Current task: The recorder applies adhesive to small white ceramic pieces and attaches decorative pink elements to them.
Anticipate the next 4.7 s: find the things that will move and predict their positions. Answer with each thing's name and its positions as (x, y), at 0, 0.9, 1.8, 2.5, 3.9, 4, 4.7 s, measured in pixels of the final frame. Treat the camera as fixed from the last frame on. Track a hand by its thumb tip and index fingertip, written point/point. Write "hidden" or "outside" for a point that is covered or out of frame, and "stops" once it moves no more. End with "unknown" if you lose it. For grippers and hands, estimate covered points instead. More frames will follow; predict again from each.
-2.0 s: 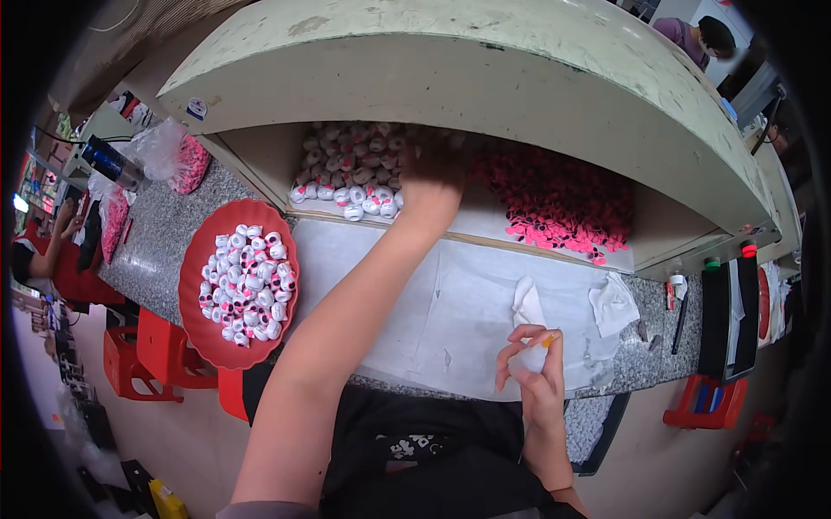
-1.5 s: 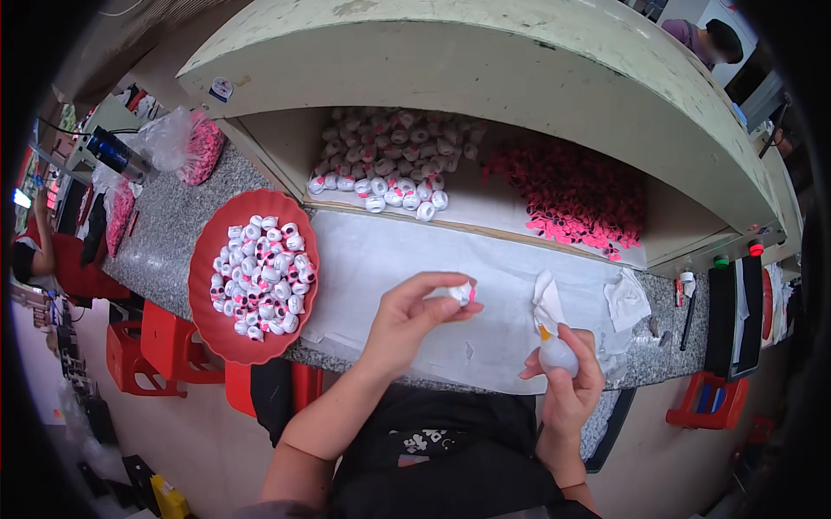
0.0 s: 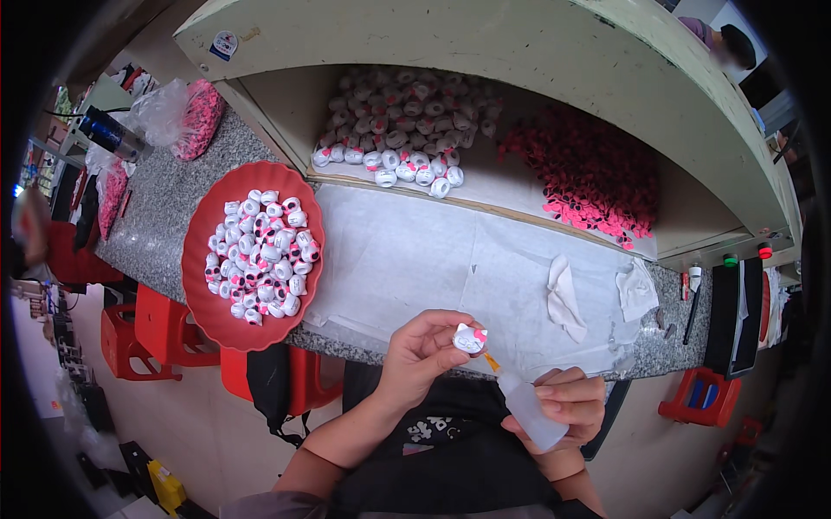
translucent glue bottle with orange nozzle: (530, 409) (526, 411) (533, 178) (525, 234) (520, 357) stops
white ceramic head with pink bow: (470, 339) (473, 342) (429, 309) (429, 296) (477, 351) (477, 352) (481, 346)
left hand: (464, 356)/(466, 319) (470, 359)/(477, 323) (430, 328)/(422, 292) (433, 317)/(425, 281) (467, 364)/(472, 344) (467, 365)/(472, 346) (469, 361)/(476, 334)
right hand: (492, 425)/(548, 408) (487, 423)/(540, 406) (528, 183)/(527, 163) (526, 229)/(518, 215) (475, 365)/(478, 340) (475, 366)/(478, 341) (481, 360)/(482, 333)

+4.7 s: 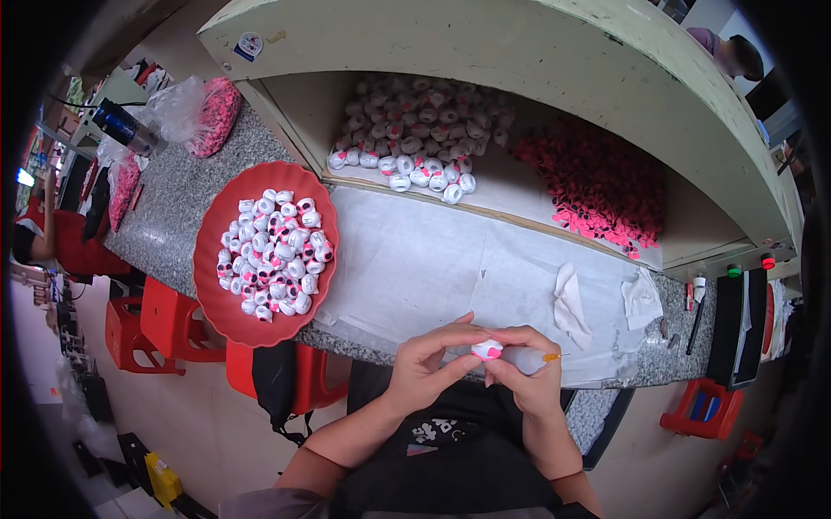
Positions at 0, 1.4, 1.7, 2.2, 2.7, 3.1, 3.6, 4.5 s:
translucent glue bottle with orange nozzle: (526, 359) (574, 340) (587, 342) (577, 355) (591, 351) (590, 343) (575, 350) (560, 366)
left hand: (475, 363)/(483, 337) (575, 172)/(575, 140) (579, 148)/(574, 118) (577, 143)/(568, 119) (564, 122)/(554, 98) (562, 127)/(556, 107) (567, 145)/(562, 121) (545, 101)/(539, 84)
right hand: (486, 362)/(489, 336) (545, 339)/(550, 311) (558, 338)/(563, 314) (544, 352)/(548, 330) (562, 348)/(567, 330) (564, 340)/(567, 321) (548, 349)/(551, 329) (526, 365)/(530, 344)

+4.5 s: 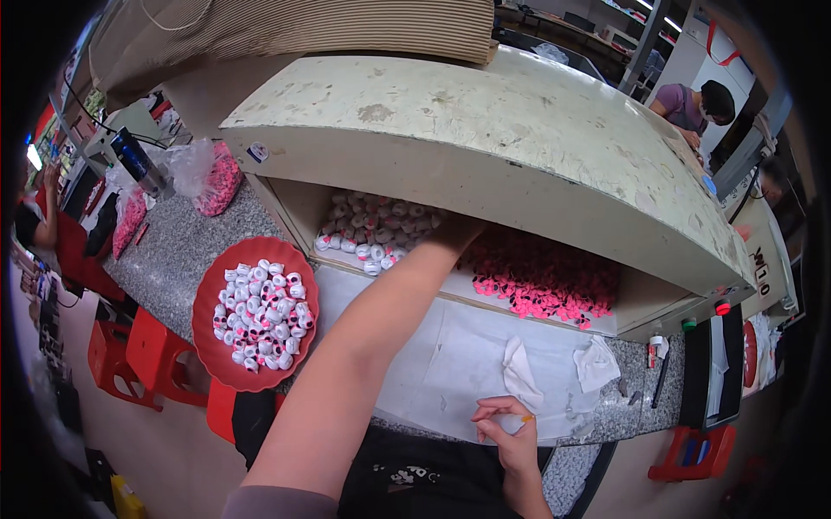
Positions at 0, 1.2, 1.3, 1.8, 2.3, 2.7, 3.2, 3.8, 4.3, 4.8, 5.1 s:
translucent glue bottle with orange nozzle: (509, 423) (481, 402) (507, 411) (477, 458) (471, 461) (473, 460) (474, 462) (467, 461) (509, 415) (483, 300) (506, 343)
white ceramic head with pink bow: hidden (427, 393) (426, 394) (430, 399) (428, 399) (429, 399) (430, 400) (413, 387) (400, 377) (379, 369) (393, 373)
left hand: (504, 191)/(499, 174) (425, 406)/(430, 383) (423, 407)/(427, 380) stops
right hand: (478, 423)/(481, 404) (481, 415)/(493, 390) (493, 421)/(514, 400) (445, 471)/(493, 455) (444, 477)/(482, 457) (445, 474)/(483, 457) (443, 475)/(484, 458) (441, 475)/(477, 456) (483, 415)/(516, 400) (482, 304)/(488, 291) (474, 342)/(478, 337)

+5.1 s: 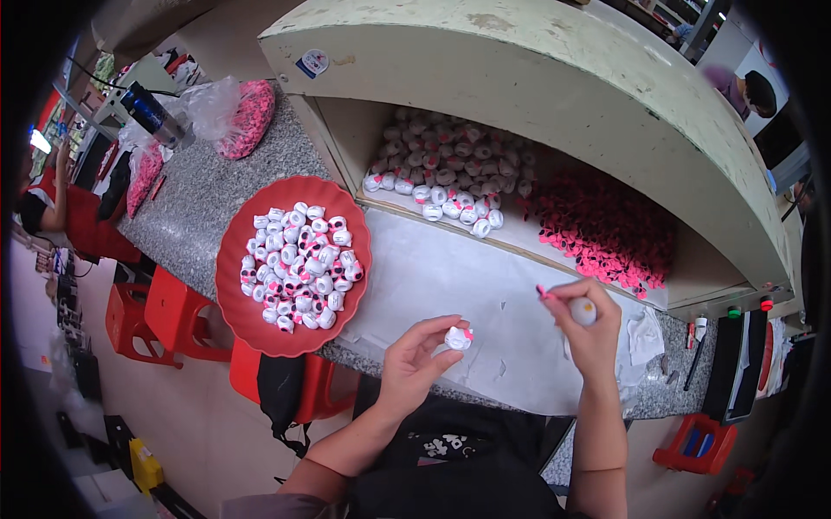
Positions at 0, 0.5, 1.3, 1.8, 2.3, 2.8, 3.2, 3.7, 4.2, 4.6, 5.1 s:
translucent glue bottle with orange nozzle: (583, 310) (538, 382) (525, 383) (532, 380) (532, 383) (530, 380) (526, 375) (532, 370) (537, 379) (557, 363) (578, 375)
white ceramic head with pink bow: (458, 337) (484, 360) (488, 370) (492, 374) (493, 369) (493, 368) (490, 362) (494, 363) (497, 377) hidden hidden
tiny pink sunglasses: (543, 293) (486, 377) (493, 378) (497, 380) (498, 375) (498, 373) (495, 367) (496, 370) (503, 381) hidden hidden
left hand: (460, 357)/(457, 322) (472, 374)/(483, 350) (477, 382)/(485, 355) (481, 383)/(488, 366) (481, 383)/(491, 358) (481, 381)/(490, 358) (478, 377)/(486, 352) (480, 378)/(489, 352) (485, 389)/(492, 366) (331, 307)/(321, 275) (505, 225)/(507, 214)
right hand: (548, 306)/(554, 301) (497, 382)/(500, 375) (486, 387)/(499, 360) (489, 387)/(498, 366) (494, 382)/(499, 357) (493, 379)/(499, 358) (492, 375)/(496, 353) (493, 375)/(498, 352) (495, 388)/(509, 366) (522, 362)/(535, 330) (546, 377)/(558, 352)

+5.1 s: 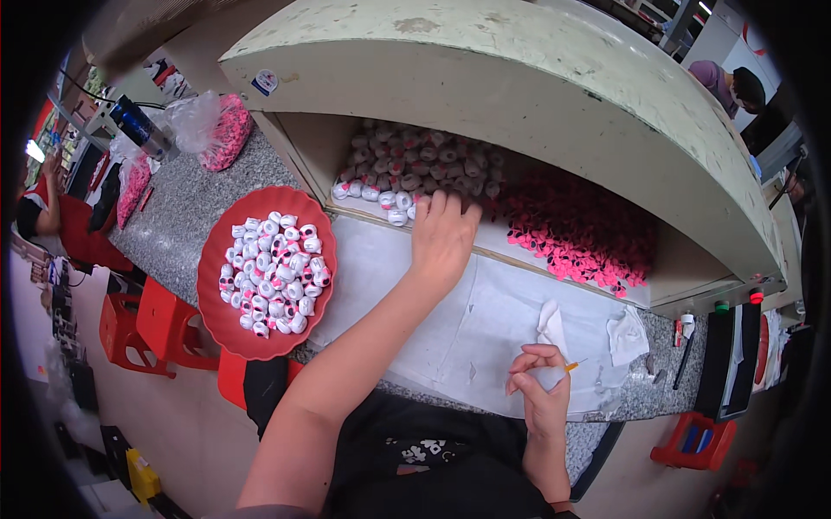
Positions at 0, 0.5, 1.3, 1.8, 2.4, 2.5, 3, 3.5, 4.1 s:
translucent glue bottle with orange nozzle: (548, 376) (540, 373) (536, 405) (501, 431) (503, 431) (503, 431) (504, 433) (498, 430) (548, 309)
white ceramic head with pink bow: hidden hidden (452, 350) (451, 360) (450, 362) (451, 363) (453, 366) (457, 367) (416, 335)
left hand: (470, 229)/(471, 219) (463, 233)/(474, 219) (448, 365)/(452, 335) (446, 377)/(452, 342) (446, 380)/(450, 345) (447, 380)/(451, 345) (450, 383)/(453, 347) (454, 384)/(462, 354) (420, 355)/(416, 321)
right hand: (515, 378)/(526, 353) (530, 383)/(539, 358) (514, 418)/(559, 400) (467, 447)/(518, 433) (471, 445)/(517, 432) (470, 446)/(517, 433) (469, 448)/(520, 434) (465, 445)/(511, 432) (529, 319)/(545, 300)

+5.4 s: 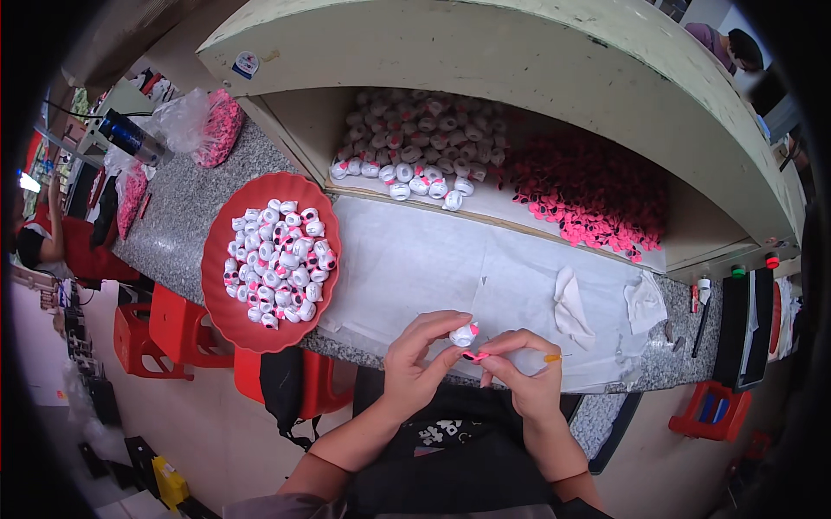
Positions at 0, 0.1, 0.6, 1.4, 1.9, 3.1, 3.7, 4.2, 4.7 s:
translucent glue bottle with orange nozzle: (527, 362) (528, 361) (522, 356) (516, 357) (514, 354) (522, 337) (524, 350) (506, 356) (532, 358)
white ceramic head with pink bow: (464, 333) (466, 336) (469, 346) (477, 352) (475, 345) (476, 329) (481, 353) (257, 317) hidden
tiny pink sunglasses: (474, 357) (476, 357) (477, 350) (481, 358) (481, 352) (486, 331) (488, 356) hidden hidden
left hand: (461, 350)/(460, 318) (461, 351)/(464, 323) (465, 358)/(470, 334) (462, 362)/(471, 343) (464, 361)/(474, 336) (457, 347)/(472, 321) (463, 368)/(471, 345) (269, 327)/(256, 307) (359, 300)/(355, 281)
right hand: (486, 359)/(487, 352) (487, 360)/(490, 352) (483, 357)/(491, 348) (476, 364)/(480, 341) (475, 359)/(480, 335) (487, 338)/(493, 310) (486, 358)/(501, 332) (473, 365)/(473, 331) (500, 365)/(501, 343)

